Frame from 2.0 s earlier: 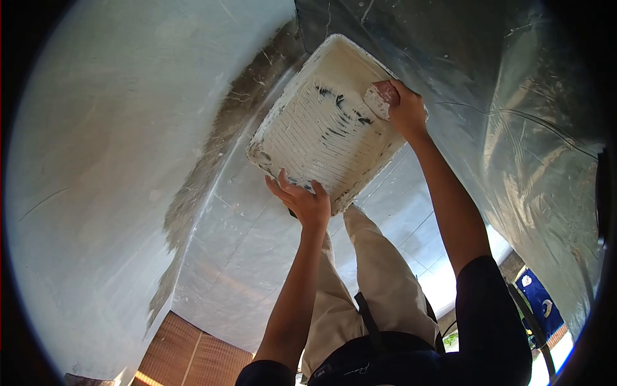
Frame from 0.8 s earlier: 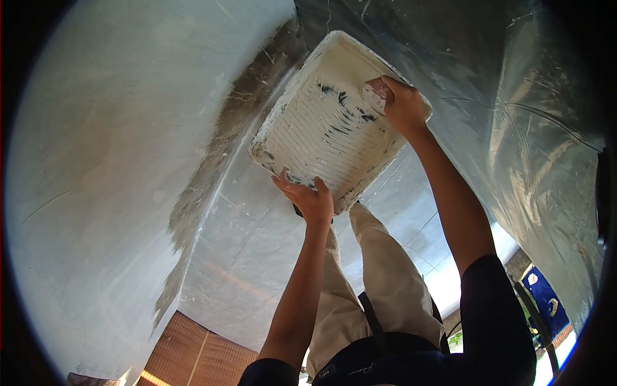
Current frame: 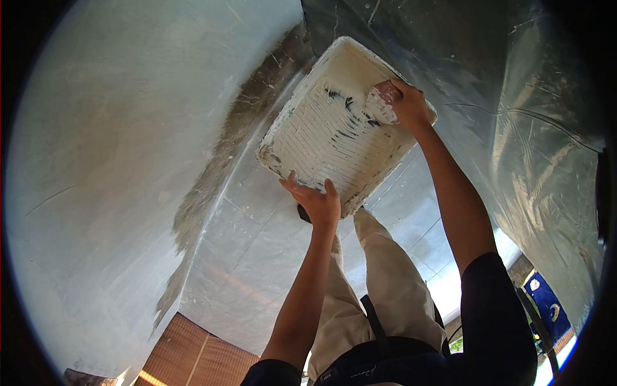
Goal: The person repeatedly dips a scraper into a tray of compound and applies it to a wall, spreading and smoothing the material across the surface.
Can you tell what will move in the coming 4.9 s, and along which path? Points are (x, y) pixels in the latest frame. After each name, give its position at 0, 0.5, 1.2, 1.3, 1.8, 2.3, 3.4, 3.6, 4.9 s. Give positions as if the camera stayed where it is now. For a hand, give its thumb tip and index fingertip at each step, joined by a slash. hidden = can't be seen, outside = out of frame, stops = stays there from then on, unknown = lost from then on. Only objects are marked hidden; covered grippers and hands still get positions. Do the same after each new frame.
red plastic scraper: (383, 102) (374, 108) (341, 135) (333, 138) (132, 150) hidden hidden hidden hidden
left hand: (327, 182)/(290, 172) (325, 184)/(288, 174) (306, 194)/(274, 183) (295, 197)/(263, 185) (146, 241)/(108, 233) unknown
right hand: (395, 91)/(389, 79) (387, 97)/(385, 86) (352, 121)/(348, 113) (339, 127)/(334, 119) (146, 144)/(144, 121) unknown

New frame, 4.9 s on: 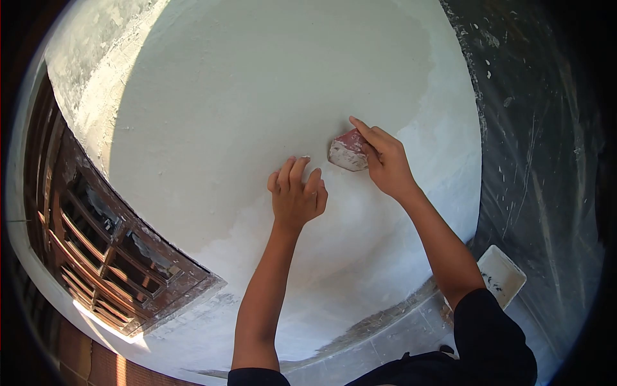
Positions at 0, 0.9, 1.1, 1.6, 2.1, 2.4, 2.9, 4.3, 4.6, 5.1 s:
red plastic scraper: (349, 152) (360, 146) (363, 145) (381, 131) (370, 137) (378, 133) (363, 140) (366, 144) stops
right hand: (373, 145)/(358, 116) (383, 142)/(376, 114) (382, 140)/(378, 113) (399, 133)/(400, 104) (389, 139)/(383, 111) (396, 135)/(395, 106) (380, 141)/(374, 111) (386, 143)/(383, 118) (386, 146)/(385, 119) (384, 145)/(380, 121)

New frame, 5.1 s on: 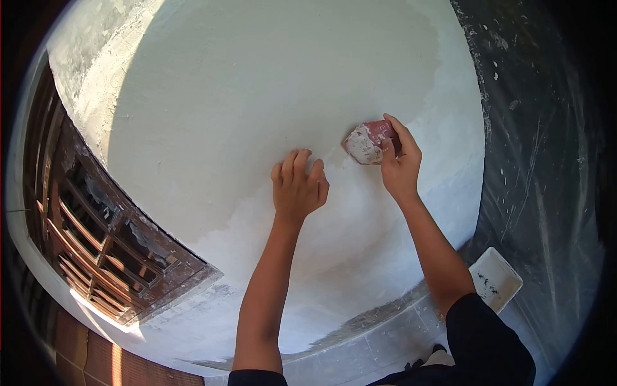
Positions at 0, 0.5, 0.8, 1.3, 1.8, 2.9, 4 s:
red plastic scraper: (369, 142) (364, 140) (365, 145) (362, 137) (367, 133) (376, 127) (355, 147)
right hand: (388, 141)/(385, 116) (383, 139)/(375, 112) (382, 144)/(372, 119) (381, 134)/(372, 111) (389, 133)/(383, 106) (400, 124)/(397, 96) (379, 142)/(366, 116)

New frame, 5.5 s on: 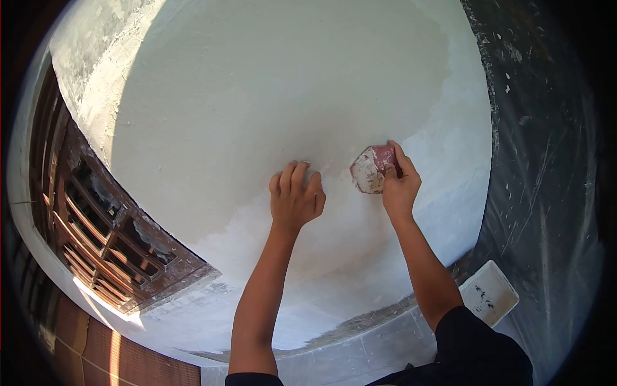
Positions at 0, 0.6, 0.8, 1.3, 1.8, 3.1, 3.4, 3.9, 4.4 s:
red plastic scraper: (373, 169) (362, 166) (380, 172) (362, 168) (391, 178) (363, 146) (357, 153) (377, 137) (389, 127)
right hand: (390, 167)/(391, 141) (383, 166)/(381, 140) (397, 169)/(402, 143) (382, 167)/(384, 143) (403, 176)/(410, 152) (388, 139)/(375, 110) (380, 148)/(364, 122) (396, 138)/(388, 106) (408, 128)/(404, 97)

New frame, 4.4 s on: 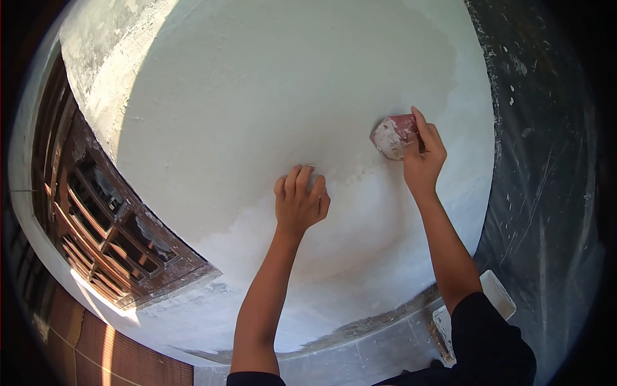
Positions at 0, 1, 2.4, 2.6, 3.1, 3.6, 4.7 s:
red plastic scraper: (395, 136) (354, 165) (372, 153) (362, 167) (396, 219) (433, 295) (477, 344)
left hand: (319, 187)/(320, 177) (320, 188)/(321, 178) (319, 186)/(320, 176) (319, 185)/(320, 175) (363, 243)/(366, 235) (412, 311)/(415, 299) (442, 344)/(433, 336)
right hand: (414, 137)/(411, 107) (381, 157)/(369, 130) (387, 156)/(385, 128) (380, 165)/(378, 141) (409, 215)/(406, 198) (441, 292)/(439, 285) (482, 339)/(484, 336)

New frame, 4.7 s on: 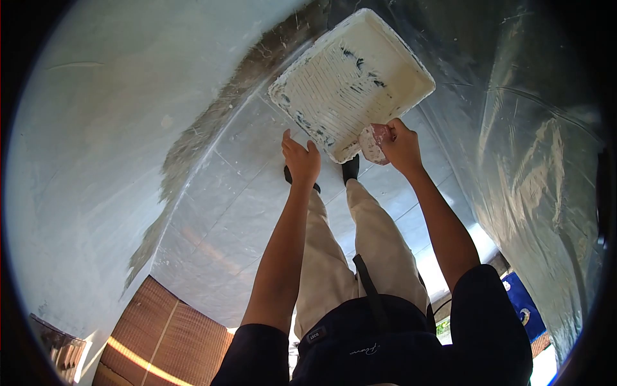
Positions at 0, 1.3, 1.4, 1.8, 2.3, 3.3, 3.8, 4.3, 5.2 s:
red plastic scraper: (375, 143) (389, 60) (387, 59) (385, 59) (383, 65) (367, 78) (295, 67) hidden hidden
left hand: (310, 142)/(287, 130) (325, 133)/(301, 127) (326, 134)/(303, 129) (323, 133)/(301, 128) (325, 134)/(302, 132) (310, 133)/(288, 133) (242, 126)/(209, 105) unknown
right hand: (383, 135)/(386, 130) (400, 57)/(396, 46) (397, 56)/(393, 45) (393, 55)/(389, 43) (393, 58)/(391, 47) (376, 69)/(373, 61) (313, 59)/(307, 52) unknown

